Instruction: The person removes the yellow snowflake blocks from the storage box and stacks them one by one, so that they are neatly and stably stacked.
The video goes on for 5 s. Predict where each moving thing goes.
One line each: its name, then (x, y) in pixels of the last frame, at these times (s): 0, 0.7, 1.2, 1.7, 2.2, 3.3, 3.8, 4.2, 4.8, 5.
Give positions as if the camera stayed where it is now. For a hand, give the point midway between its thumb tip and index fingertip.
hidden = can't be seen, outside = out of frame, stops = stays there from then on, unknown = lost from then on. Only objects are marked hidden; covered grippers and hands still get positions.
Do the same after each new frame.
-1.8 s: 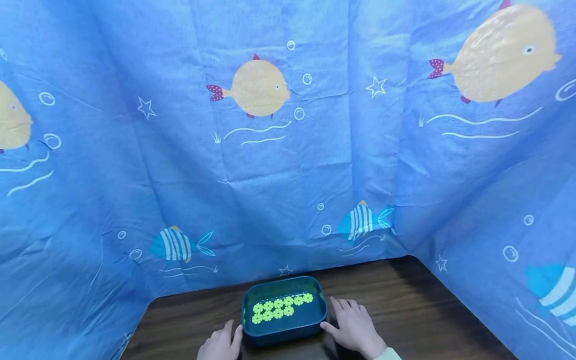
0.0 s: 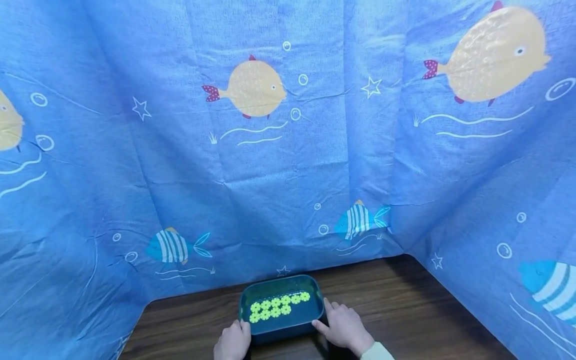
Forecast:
yellow snowflake block: (286, 310) (286, 310) (282, 309) (285, 309) (285, 309) (339, 278) (355, 296) stops
right hand: (319, 315) (288, 300) (287, 314) (287, 317) (286, 312) (341, 278) (359, 295) (363, 298) stops

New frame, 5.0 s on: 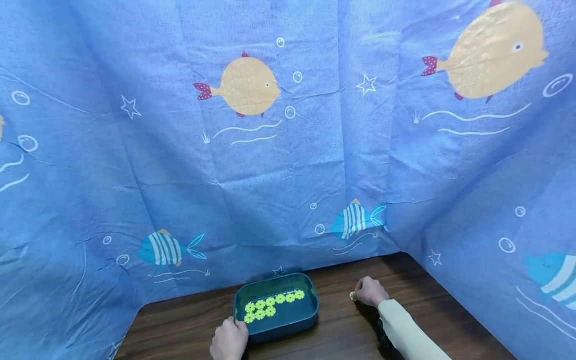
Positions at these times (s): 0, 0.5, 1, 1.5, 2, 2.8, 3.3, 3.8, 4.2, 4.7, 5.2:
yellow snowflake block: (290, 298) (290, 298) (290, 298) (290, 298) (288, 302) (286, 307) (286, 303) (316, 263) (347, 278) (355, 294) (356, 295)
right hand: (358, 299) (361, 300) (328, 282) (287, 293) (292, 309) (289, 311) (286, 303) (318, 266) (354, 280) (364, 296) (365, 296)

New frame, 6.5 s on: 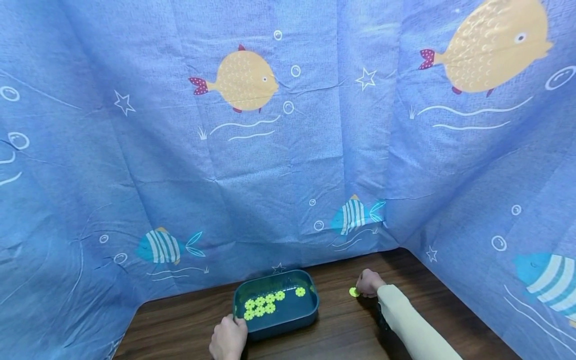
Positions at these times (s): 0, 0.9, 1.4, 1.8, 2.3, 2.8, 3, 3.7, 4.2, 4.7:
yellow snowflake block: (270, 308) (270, 308) (270, 308) (270, 308) (269, 308) (273, 310) (273, 311) (290, 273) (336, 267) (355, 286)
right hand: (360, 294) (360, 292) (324, 274) (284, 286) (273, 312) (276, 313) (278, 313) (290, 275) (342, 268) (362, 286)

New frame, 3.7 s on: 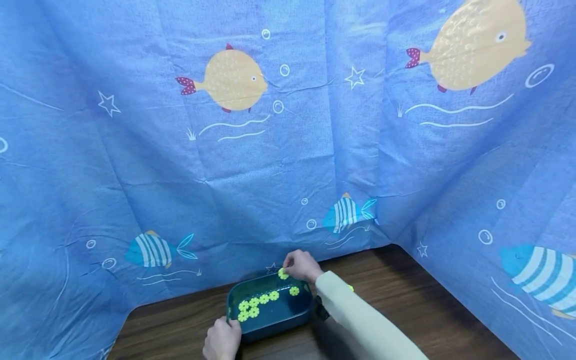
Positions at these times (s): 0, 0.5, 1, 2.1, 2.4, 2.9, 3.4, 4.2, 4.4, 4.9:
yellow snowflake block: (284, 273) (329, 265) (348, 283) (348, 287) (347, 288) (347, 289) (346, 292) hidden hidden hidden
right hand: (284, 275) (335, 266) (355, 284) (355, 286) (354, 287) (352, 289) (346, 292) (346, 294) (346, 293) (341, 283)

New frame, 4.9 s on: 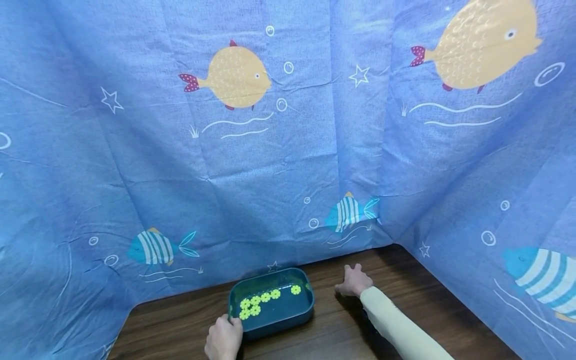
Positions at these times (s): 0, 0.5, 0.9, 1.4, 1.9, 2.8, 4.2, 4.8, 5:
yellow snowflake block: (275, 294) (275, 294) (275, 294) (278, 299) (281, 304) (313, 260) (350, 287) stops
right hand: (342, 282) (298, 277) (275, 295) (283, 308) (284, 310) (316, 260) (355, 286) stops

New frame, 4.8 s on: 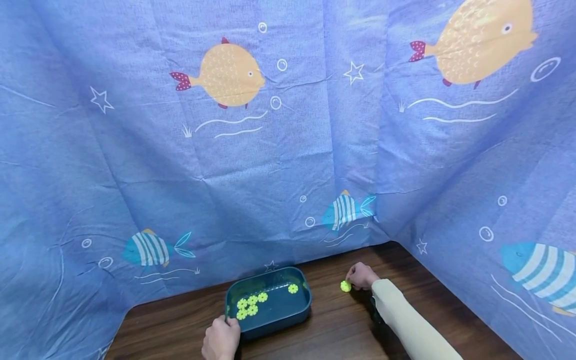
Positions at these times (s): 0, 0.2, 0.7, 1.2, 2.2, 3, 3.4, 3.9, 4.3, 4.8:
yellow snowflake block: (292, 288) (292, 288) (292, 288) (292, 288) (292, 288) hidden hidden hidden hidden (274, 306)
right hand: (351, 283) (351, 284) (349, 285) (349, 286) (306, 269) (281, 291) (277, 301) (281, 299) unknown

